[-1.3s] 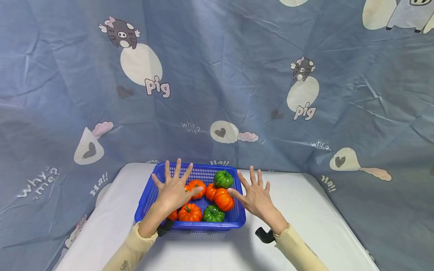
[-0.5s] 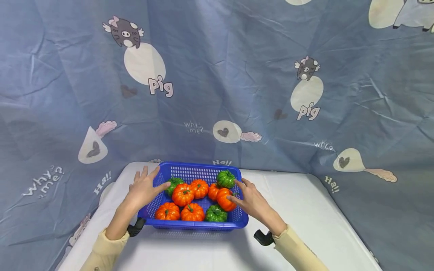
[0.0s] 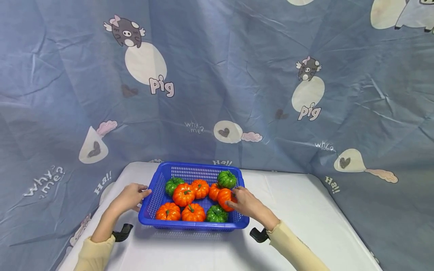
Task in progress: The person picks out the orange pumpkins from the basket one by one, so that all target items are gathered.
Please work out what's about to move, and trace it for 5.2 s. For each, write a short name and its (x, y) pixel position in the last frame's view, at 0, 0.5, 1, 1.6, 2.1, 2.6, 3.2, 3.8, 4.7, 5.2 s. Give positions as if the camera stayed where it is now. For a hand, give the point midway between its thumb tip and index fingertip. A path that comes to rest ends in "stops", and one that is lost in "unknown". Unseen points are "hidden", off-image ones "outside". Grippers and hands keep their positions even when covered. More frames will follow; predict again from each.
orange pumpkin: (227, 199) (225, 200) (223, 200) (220, 200) (220, 201) (230, 199) (262, 188) (268, 194) stops
right hand: (225, 199) (223, 198) (221, 200) (219, 200) (220, 201) (229, 198) (262, 188) (267, 196) (262, 186) (231, 186)

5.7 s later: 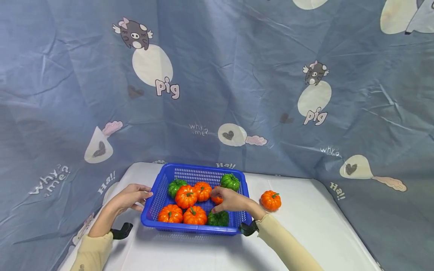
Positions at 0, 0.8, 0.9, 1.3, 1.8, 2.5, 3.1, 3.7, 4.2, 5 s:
orange pumpkin: (195, 216) (195, 216) (195, 216) (193, 216) (199, 211) (259, 192) (295, 205) (293, 208) stops
right hand: (206, 203) (194, 213) (194, 214) (193, 216) (200, 207) (258, 193) (294, 207) (292, 210) (291, 201) (220, 197)

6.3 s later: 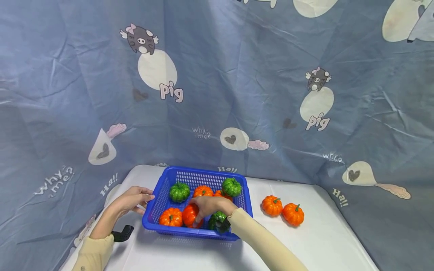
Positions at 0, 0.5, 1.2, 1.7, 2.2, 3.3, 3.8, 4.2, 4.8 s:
orange pumpkin: (191, 215) (197, 214) (226, 197) (276, 203) (283, 222) stops
right hand: (187, 214) (192, 211) (225, 195) (274, 205) (281, 224) (274, 208) (235, 197) (214, 198) (204, 193)

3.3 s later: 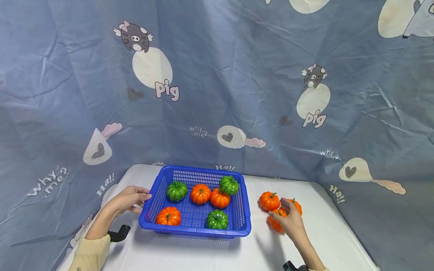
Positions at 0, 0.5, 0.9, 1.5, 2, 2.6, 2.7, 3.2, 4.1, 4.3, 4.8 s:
orange pumpkin: (200, 194) (200, 194) (200, 194) (200, 194) (197, 195) (198, 194) (197, 194) (209, 197) (302, 215) (305, 223) (299, 227)
right hand: (271, 206) (232, 195) (211, 197) (201, 192) (196, 196) (195, 195) (195, 194) (206, 195) (298, 214) (301, 222) (297, 225)

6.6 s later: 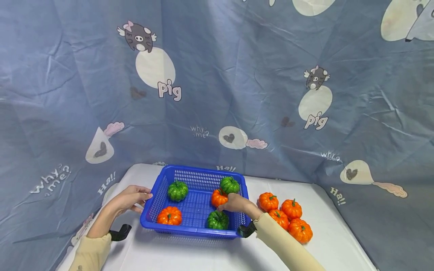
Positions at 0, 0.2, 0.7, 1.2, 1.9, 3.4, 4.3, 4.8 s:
orange pumpkin: (219, 198) (218, 198) (209, 194) (205, 194) (201, 194) (268, 204) (287, 229) (289, 228)
right hand: (218, 209) (216, 208) (203, 208) (205, 200) (200, 198) (267, 208) (286, 237) (290, 233)

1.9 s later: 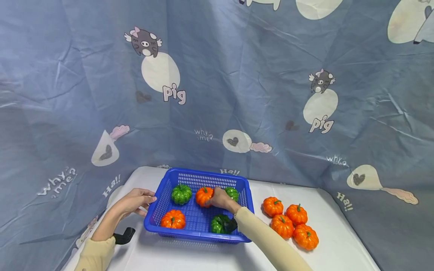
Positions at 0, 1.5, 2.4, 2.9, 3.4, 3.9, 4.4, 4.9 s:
orange pumpkin: (205, 197) (272, 209) (292, 235) stops
right hand: (204, 201) (271, 212) (291, 243) (295, 239) (272, 207) (222, 195) (189, 208) (174, 215)

